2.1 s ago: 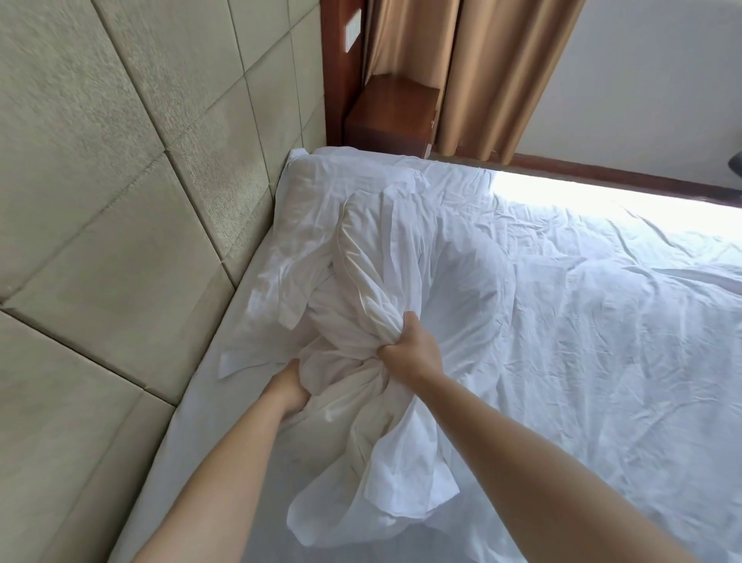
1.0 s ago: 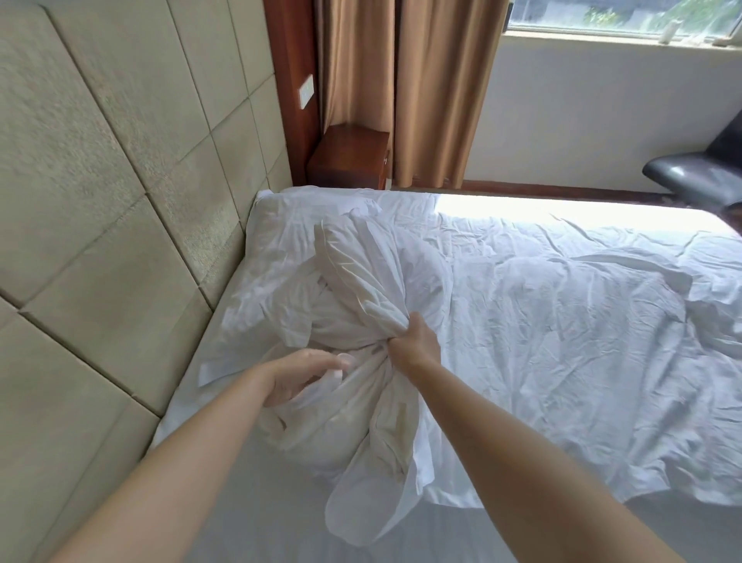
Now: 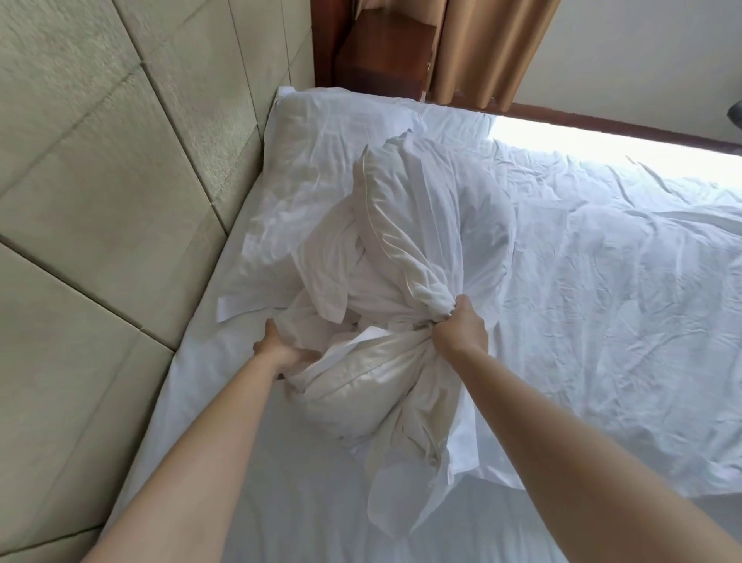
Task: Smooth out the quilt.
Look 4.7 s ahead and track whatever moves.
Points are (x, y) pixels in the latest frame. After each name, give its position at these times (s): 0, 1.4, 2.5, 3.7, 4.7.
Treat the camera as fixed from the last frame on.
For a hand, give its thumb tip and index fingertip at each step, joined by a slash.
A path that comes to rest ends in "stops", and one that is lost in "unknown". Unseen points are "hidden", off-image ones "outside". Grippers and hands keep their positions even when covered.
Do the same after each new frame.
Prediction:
white quilt: (493, 313) (563, 343) outside outside outside
left hand: (323, 349)/(268, 319) (403, 411)/(434, 405) (738, 401)/(696, 335) (635, 298)/(621, 271) outside/(737, 352)
right hand: (444, 320)/(451, 311) (475, 347)/(483, 328) outside (683, 271)/(677, 281) outside

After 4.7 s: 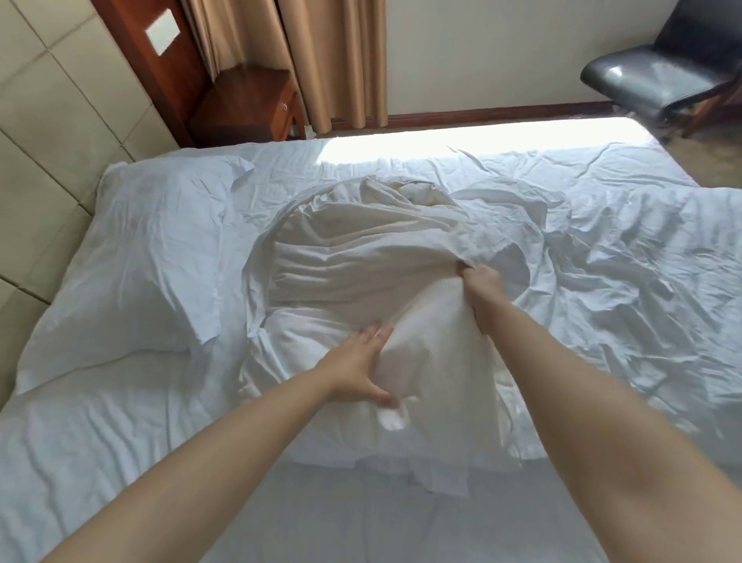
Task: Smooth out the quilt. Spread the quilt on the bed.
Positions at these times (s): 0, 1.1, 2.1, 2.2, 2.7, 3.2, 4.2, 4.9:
white quilt: (499, 313) (468, 250) (458, 263) (460, 261) (432, 264) (395, 274) (394, 326) (483, 300)
left hand: (396, 401)/(390, 324) (366, 254)/(339, 209) (380, 260)/(364, 213) (372, 267)/(357, 222) (291, 269)/(288, 260) (247, 320)/(249, 316) (309, 371)/(306, 359) (347, 400)/(357, 394)
right hand: (462, 272)/(456, 271) (389, 209)/(394, 200) (395, 216)/(410, 192) (399, 226)/(417, 207) (325, 246)/(336, 220) (286, 280)/(295, 278) (354, 215)/(340, 230) (386, 276)/(380, 283)

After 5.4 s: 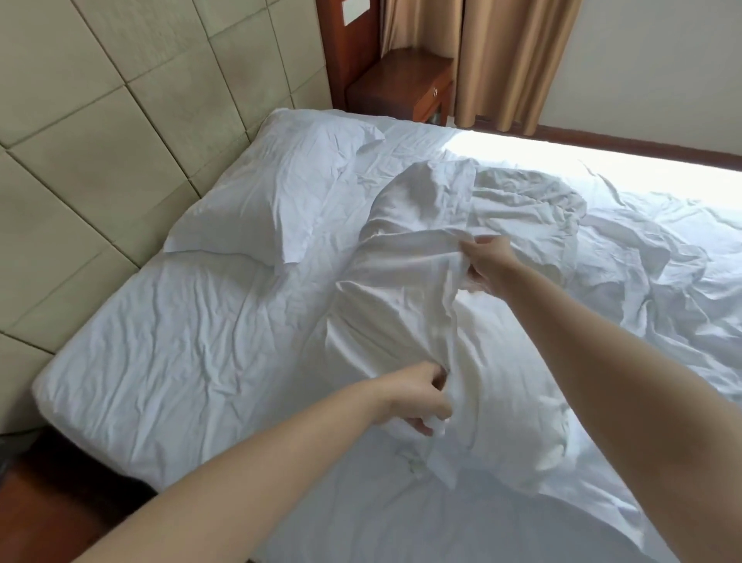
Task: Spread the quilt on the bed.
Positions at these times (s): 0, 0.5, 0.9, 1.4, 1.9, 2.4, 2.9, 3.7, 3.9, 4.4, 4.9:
white quilt: (522, 337) (547, 321) (541, 333) (550, 325) (581, 356) (596, 368) (592, 352) stops
left hand: (440, 415)/(452, 403) (451, 444)/(463, 431) (416, 382)/(412, 387) (381, 395)/(405, 355) (396, 335)/(417, 313) (430, 344)/(447, 336) (555, 432)/(568, 397) outside outside outside outside
right hand: (461, 247)/(459, 254) (438, 275)/(443, 292) (460, 345)/(465, 358) (480, 305)/(474, 326) (488, 316)/(502, 308) (489, 362)/(512, 343) (649, 472)/(680, 441) outside outside outside outside

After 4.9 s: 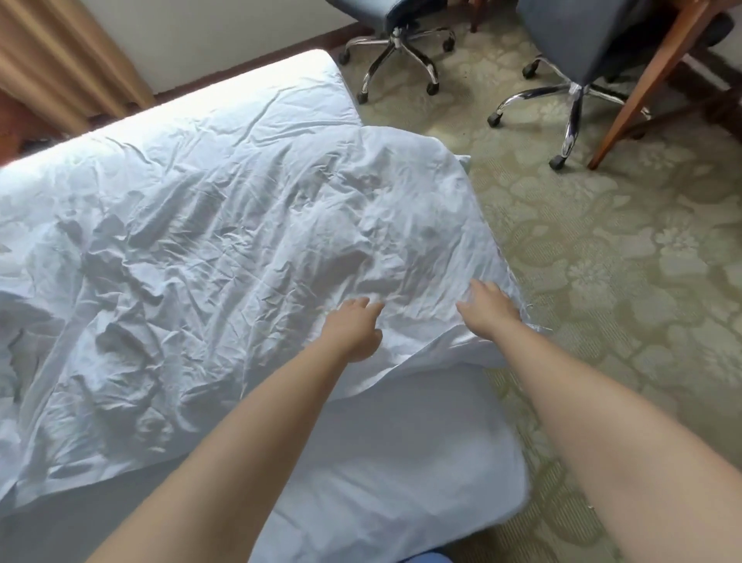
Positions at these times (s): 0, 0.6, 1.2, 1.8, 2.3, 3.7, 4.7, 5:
white quilt: (197, 302) (294, 261) (287, 260) (107, 304) (86, 322) (37, 352) (17, 371) (23, 360)
left hand: (376, 325)/(380, 297) (445, 333)/(453, 295) (415, 294)/(423, 269) (164, 239)/(180, 244) (180, 353)/(191, 279) (172, 376)/(110, 300) outside (4, 433)/(30, 399)
right hand: (461, 299)/(474, 281) (491, 316)/(533, 352) (479, 297)/(481, 297) (202, 270)/(197, 267) (179, 454)/(184, 416) (114, 278)/(118, 213) (130, 365)/(154, 340) (145, 368)/(167, 348)

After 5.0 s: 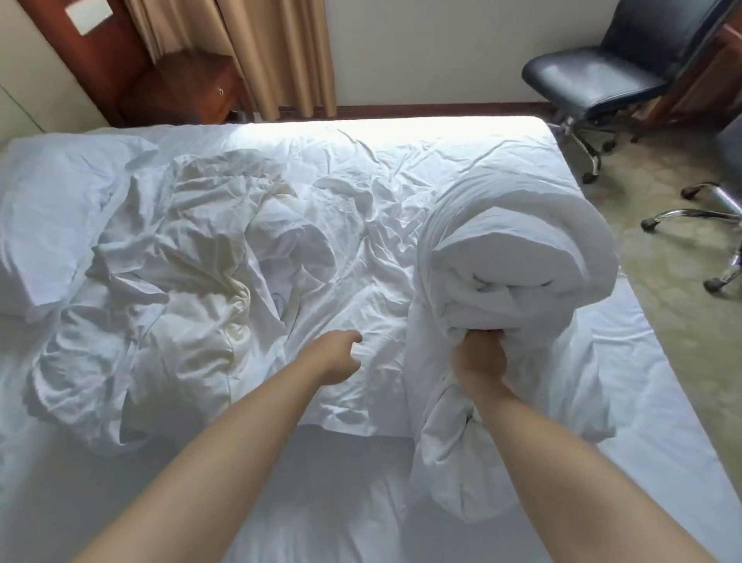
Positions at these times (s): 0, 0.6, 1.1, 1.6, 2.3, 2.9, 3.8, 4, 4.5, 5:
white quilt: (348, 296) (428, 309) (562, 290) (559, 304) (392, 275) (392, 275) (287, 289) (266, 284) (266, 254) (422, 274)
left hand: (354, 356)/(360, 333) (526, 376)/(536, 332) outside/(732, 315) (694, 347)/(702, 330) (433, 452)/(435, 401) (201, 464)/(205, 406) (156, 376)/(173, 319) (136, 366)/(138, 311) (137, 306)/(145, 263) (356, 315)/(371, 254)
right hand: (470, 344)/(483, 333) (704, 349)/(715, 333) outside outside (513, 376)/(512, 337) (263, 366)/(287, 344) (217, 304)/(261, 315) (145, 308)/(200, 291) (166, 244)/(185, 220) (375, 245)/(397, 222)

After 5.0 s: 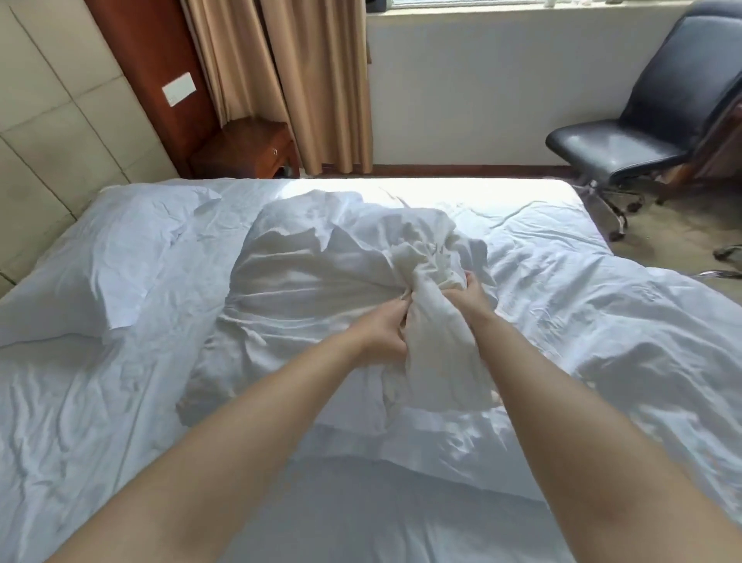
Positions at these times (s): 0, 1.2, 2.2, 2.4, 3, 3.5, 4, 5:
white quilt: (475, 319) (416, 323) (405, 294) (403, 288) (423, 301) (446, 340) (480, 367) (564, 401)
left hand: (419, 351)/(431, 299) (283, 314)/(292, 303) (326, 265)/(320, 246) (338, 263)/(326, 232) (348, 276)/(343, 260) (375, 373)/(366, 341) (391, 453)/(381, 404) (698, 496)/(686, 443)
right hand: (432, 292)/(450, 273) (342, 275)/(342, 284) (341, 234)/(353, 250) (379, 212)/(378, 225) (361, 258)/(374, 236) (382, 368)/(396, 329) (413, 418)/(432, 361) outside

